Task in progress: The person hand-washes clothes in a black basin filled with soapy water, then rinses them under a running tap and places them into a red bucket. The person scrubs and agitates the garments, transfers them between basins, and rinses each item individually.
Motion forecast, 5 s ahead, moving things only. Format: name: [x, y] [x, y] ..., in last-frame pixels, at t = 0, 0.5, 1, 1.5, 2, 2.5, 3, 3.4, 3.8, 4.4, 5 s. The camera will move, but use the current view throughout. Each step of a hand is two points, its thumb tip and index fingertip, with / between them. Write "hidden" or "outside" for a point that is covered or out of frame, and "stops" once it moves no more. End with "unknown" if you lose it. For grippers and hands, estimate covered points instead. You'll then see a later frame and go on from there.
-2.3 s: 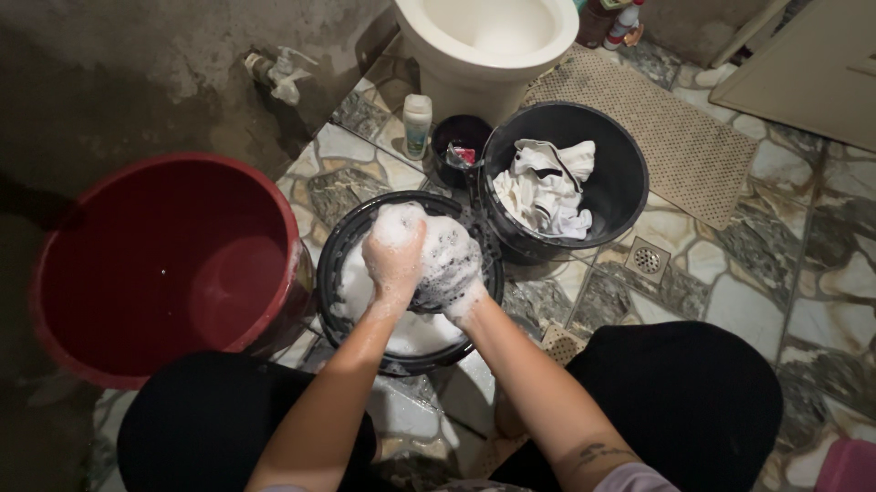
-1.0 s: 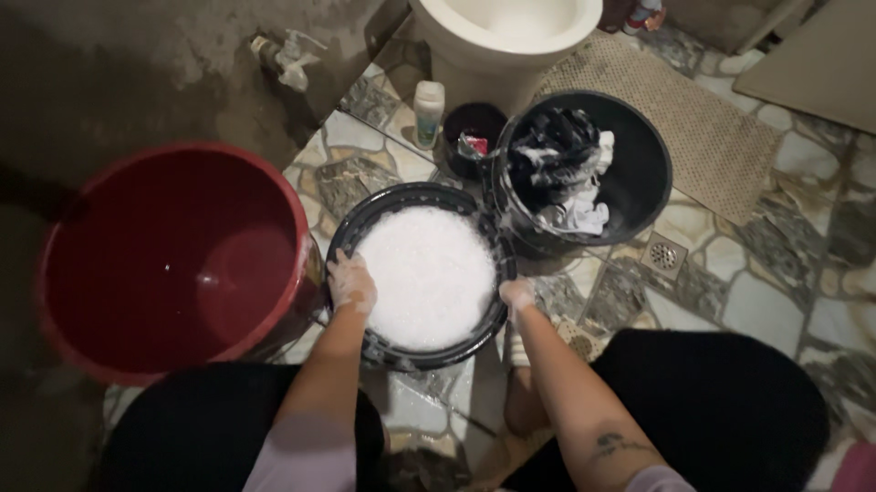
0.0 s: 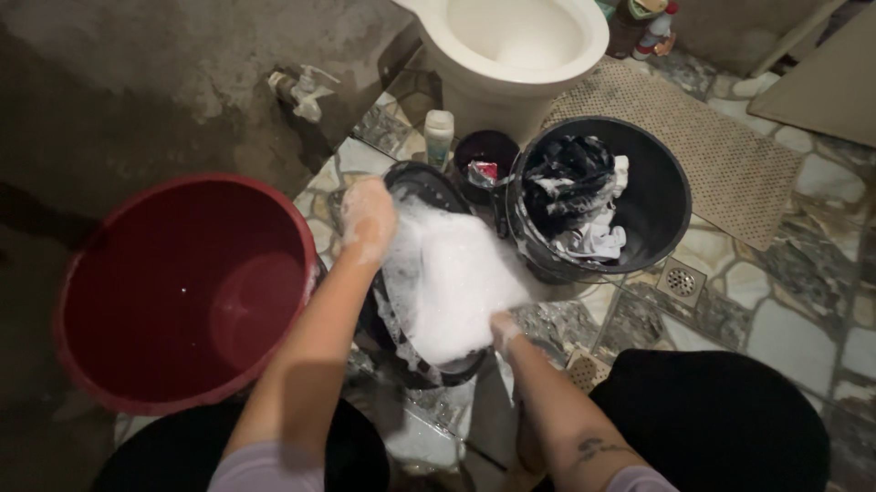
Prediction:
shallow black basin: [427, 277] [420, 242] [402, 217] [387, 208] [374, 187] stops
red bucket: [189, 292] [189, 292] [189, 292] [189, 292] [189, 292] [195, 289] [255, 270] [299, 277] [329, 297] [356, 295] [362, 299]
left hand: [379, 194]/[381, 193] [495, 177]/[497, 172] [378, 153]/[376, 133] [342, 199]/[345, 194] [147, 280]/[141, 260] [96, 333]/[77, 349] [136, 285]/[140, 290] [199, 297]/[205, 303] [285, 319]/[282, 323] [378, 298]/[368, 312] [401, 303]/[392, 322]
right hand: [479, 313]/[469, 305] [419, 301]/[412, 306] [432, 298]/[425, 296] [423, 269]/[423, 261] [317, 239]/[319, 248] [297, 258]/[304, 245] [379, 270]/[378, 244] [407, 286]/[403, 258] [436, 295]/[435, 274] [456, 307]/[457, 297] [460, 315]/[458, 297]

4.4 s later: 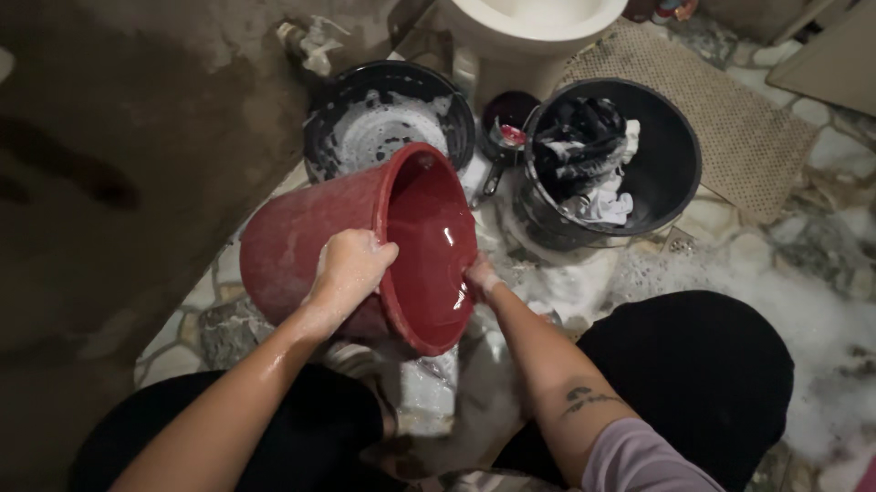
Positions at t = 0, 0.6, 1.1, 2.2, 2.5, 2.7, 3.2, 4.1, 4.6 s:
red bucket: [367, 249] [373, 254] [370, 263] [367, 272] [366, 278] [366, 287] [285, 231] [199, 249] [197, 217]
left hand: [392, 245]/[381, 259] [415, 251]/[405, 270] [433, 253]/[419, 275] [464, 252]/[450, 268] [462, 264]/[450, 275] [455, 283]/[443, 290] [434, 275]/[426, 274] [53, 245]/[54, 262] [72, 263]/[80, 269]
right hand: [464, 270]/[465, 260] [467, 278]/[467, 260] [465, 288]/[463, 268] [469, 220]/[450, 238] [441, 236]/[437, 254] [442, 255]/[443, 266] [430, 242]/[429, 257] [164, 323]/[161, 307] [197, 336]/[189, 308]

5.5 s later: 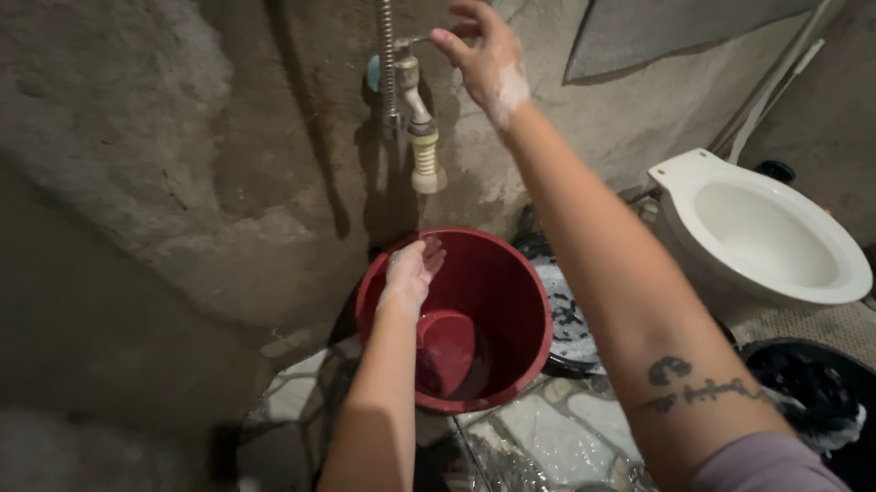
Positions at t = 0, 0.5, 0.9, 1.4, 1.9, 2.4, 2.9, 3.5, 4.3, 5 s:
black bucket: [808, 403] [808, 403] [813, 421] [787, 446] [628, 424] stops
dark garment: [808, 387] [808, 387] [808, 387] [808, 387] [630, 397] [609, 362] [527, 250] [529, 375] stops
white garment with black trim: outside outside outside outside outside outside outside outside [614, 318] [470, 327]
left hand: [423, 242]/[431, 238] [522, 269]/[517, 271] [672, 367]/[665, 364] [678, 388]/[667, 382] [617, 430]/[609, 396] [583, 322]/[600, 306] [478, 226]/[476, 207] [547, 342]/[542, 340] [598, 384]/[593, 329] [459, 294]/[450, 280]
right hand: [437, 36]/[450, 16] [594, 302]/[599, 288] [719, 422]/[743, 409] [689, 437]/[700, 438] [541, 467]/[536, 444] [605, 399]/[621, 341] [515, 227]/[522, 202] [593, 359]/[602, 348] [668, 298]/[663, 298] [524, 335]/[520, 318]

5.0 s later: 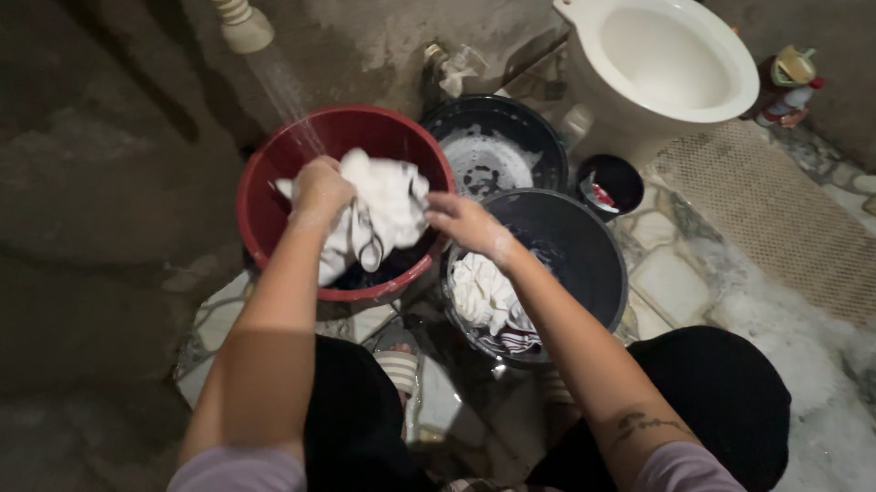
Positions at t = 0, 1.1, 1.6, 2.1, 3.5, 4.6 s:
white garment with black trim: [367, 212] [352, 252] [352, 252] [352, 252] hidden hidden
plain cream garment: [482, 290] [500, 225] [434, 155] [268, 103] [331, 256] [331, 256]
white garment with maroon stripes: [517, 329] [517, 329] [517, 329] [517, 329] [519, 300] [362, 204]
left hand: [352, 176]/[341, 162] [499, 259]/[484, 181] [407, 130]/[403, 116] [242, 68]/[207, 48] [503, 286]/[501, 232] [376, 180]/[335, 141]
right hand: [426, 213]/[423, 195] [538, 163]/[513, 167] [499, 146]/[510, 111] [419, 196]/[426, 172] [528, 265]/[520, 259] [433, 200]/[429, 190]

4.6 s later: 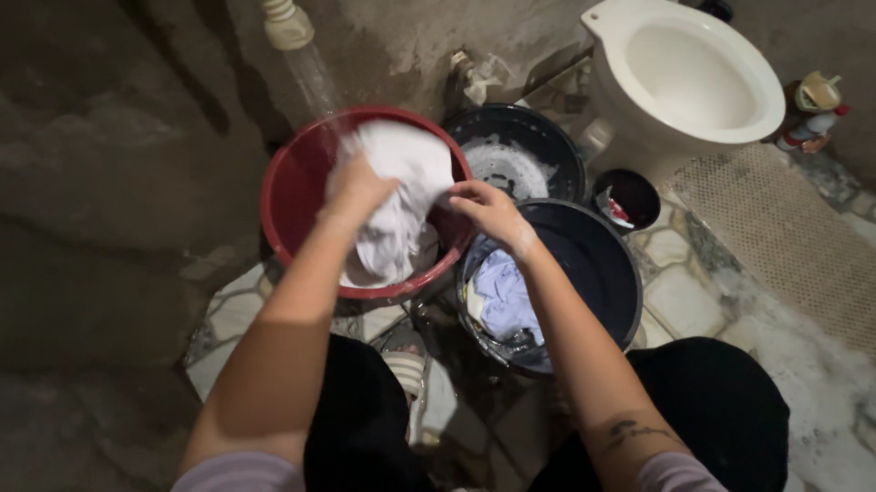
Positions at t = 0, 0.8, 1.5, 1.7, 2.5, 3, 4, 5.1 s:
white garment with maroon stripes: [391, 198] [409, 228] [409, 228] [409, 228] [409, 228] [409, 228] [409, 228] hidden
lavender garment: [509, 294] [513, 294] [508, 176] [438, 125] [384, 210] [384, 210] hidden hidden
lavender garment: hidden [505, 282] [505, 282] [505, 282] [501, 291] [520, 260] [381, 183] [398, 239]
left hand: [402, 179]/[364, 138] [491, 232]/[492, 231] [491, 169]/[483, 146] [417, 117]/[398, 82] [503, 225]/[504, 225] [514, 245]/[506, 202] [372, 143]/[360, 135] [513, 223]/[513, 225]
right hand: [456, 202]/[452, 192] [526, 281]/[533, 287] [522, 161]/[516, 132] [488, 166]/[484, 134] [496, 289]/[504, 285] [525, 203]/[520, 205] [475, 203]/[470, 199] [486, 284]/[484, 285]

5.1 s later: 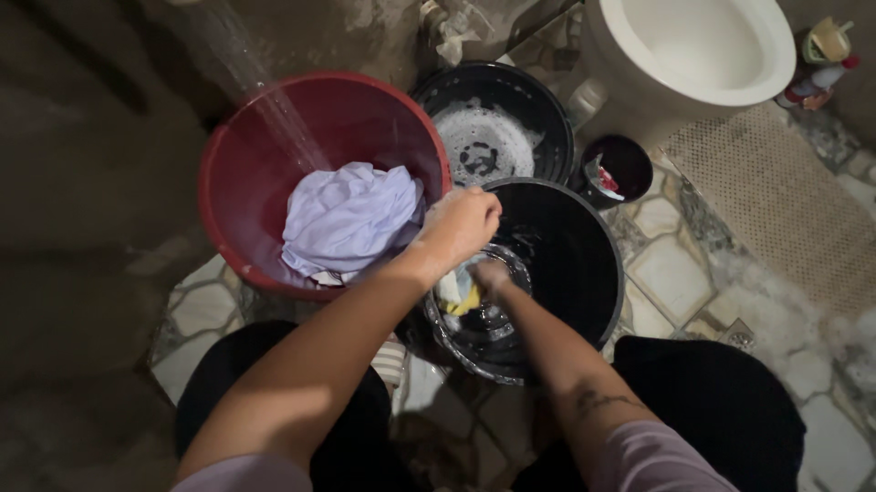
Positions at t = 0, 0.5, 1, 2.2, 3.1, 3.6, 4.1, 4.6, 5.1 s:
black bucket: [523, 280] [523, 280] [523, 280] [560, 275] [572, 282] stops
small yellow cloth: [464, 299] [500, 228] [346, 261] [342, 242] stops
pale blue and white sock: [456, 282] [489, 149] hidden [308, 231] [351, 211] [307, 165] [289, 112] [296, 81] [303, 82]
left hand: [494, 211]/[495, 212] [502, 214]/[473, 127] [388, 206]/[358, 168] [435, 247]/[435, 247] [331, 199]/[331, 195] [297, 143]/[294, 135] [272, 29]/[293, 59] [259, 30]/[253, 24] [318, 71]/[342, 71]
right hand: [468, 267]/[466, 267] [514, 152]/[531, 156] [482, 179]/[474, 160] [630, 255]/[651, 236] [415, 190]/[404, 178] [363, 171]/[352, 155] [282, 105]/[293, 91] [324, 46]/[314, 49] [271, 29]/[300, 38]

